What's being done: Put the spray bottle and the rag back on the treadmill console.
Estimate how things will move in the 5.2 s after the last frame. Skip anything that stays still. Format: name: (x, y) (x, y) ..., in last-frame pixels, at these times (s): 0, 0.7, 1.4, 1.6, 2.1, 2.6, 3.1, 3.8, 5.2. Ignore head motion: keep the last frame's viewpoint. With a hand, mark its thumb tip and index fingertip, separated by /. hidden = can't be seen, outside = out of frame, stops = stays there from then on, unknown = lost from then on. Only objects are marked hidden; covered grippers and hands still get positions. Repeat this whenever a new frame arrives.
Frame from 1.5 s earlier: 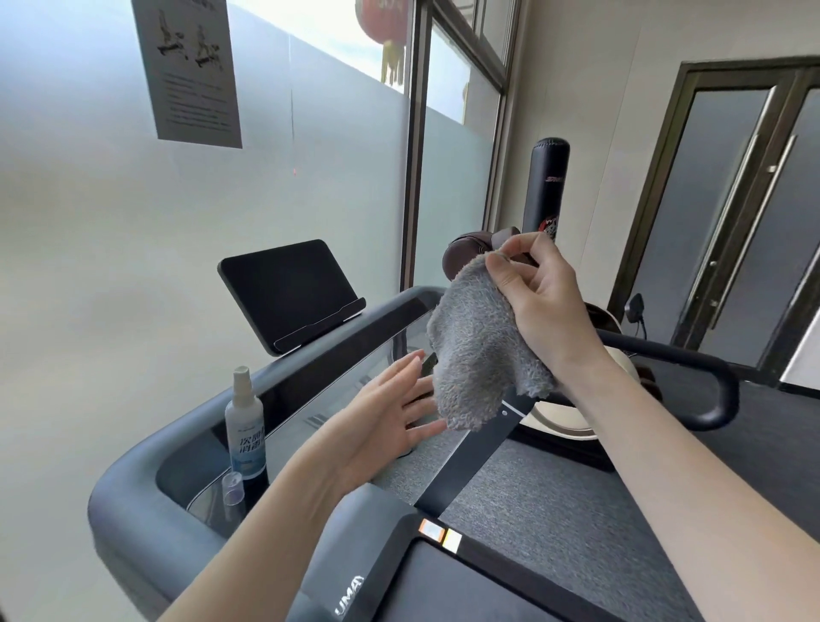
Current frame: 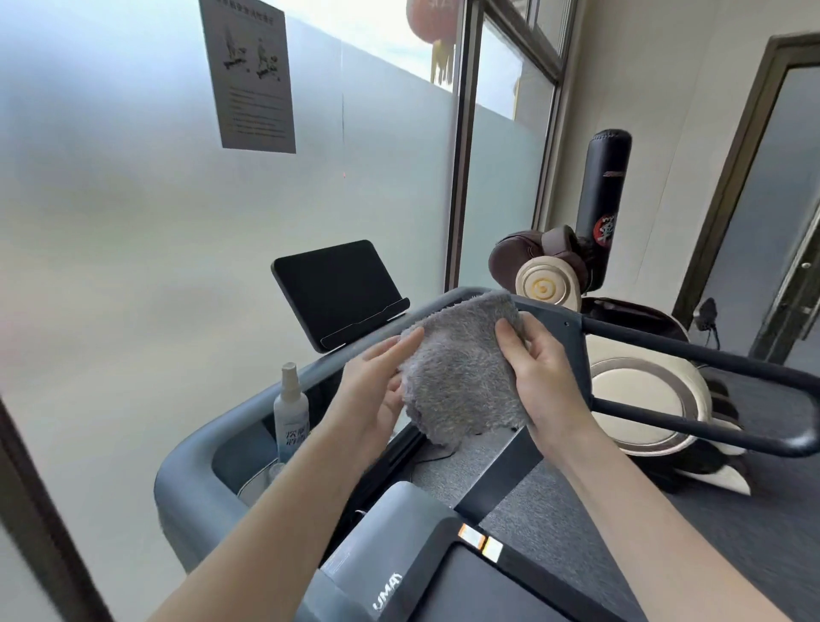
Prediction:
gray fluffy rag: (463, 368) (420, 386) (364, 407) (363, 416) stops
small clear plastic cap: (275, 475) (275, 475) (275, 475) (275, 475) (275, 475) (275, 475) (275, 475) (276, 481) (287, 376)
left hand: (426, 333)/(430, 336) (383, 368)/(384, 383) (360, 428)/(339, 414) (357, 437)/(318, 409) (387, 428)/(335, 408) (391, 442)/(336, 418) (381, 451)/(347, 421) (307, 421)/(285, 390) (302, 418)/(299, 394)
right hand: (497, 319)/(480, 327) (450, 337)/(441, 349) (373, 373)/(382, 382) (370, 382)/(380, 387) (376, 401)/(362, 389) (381, 408)/(366, 392) (369, 405)/(360, 382) (280, 484)/(273, 459) (283, 374)/(283, 369)

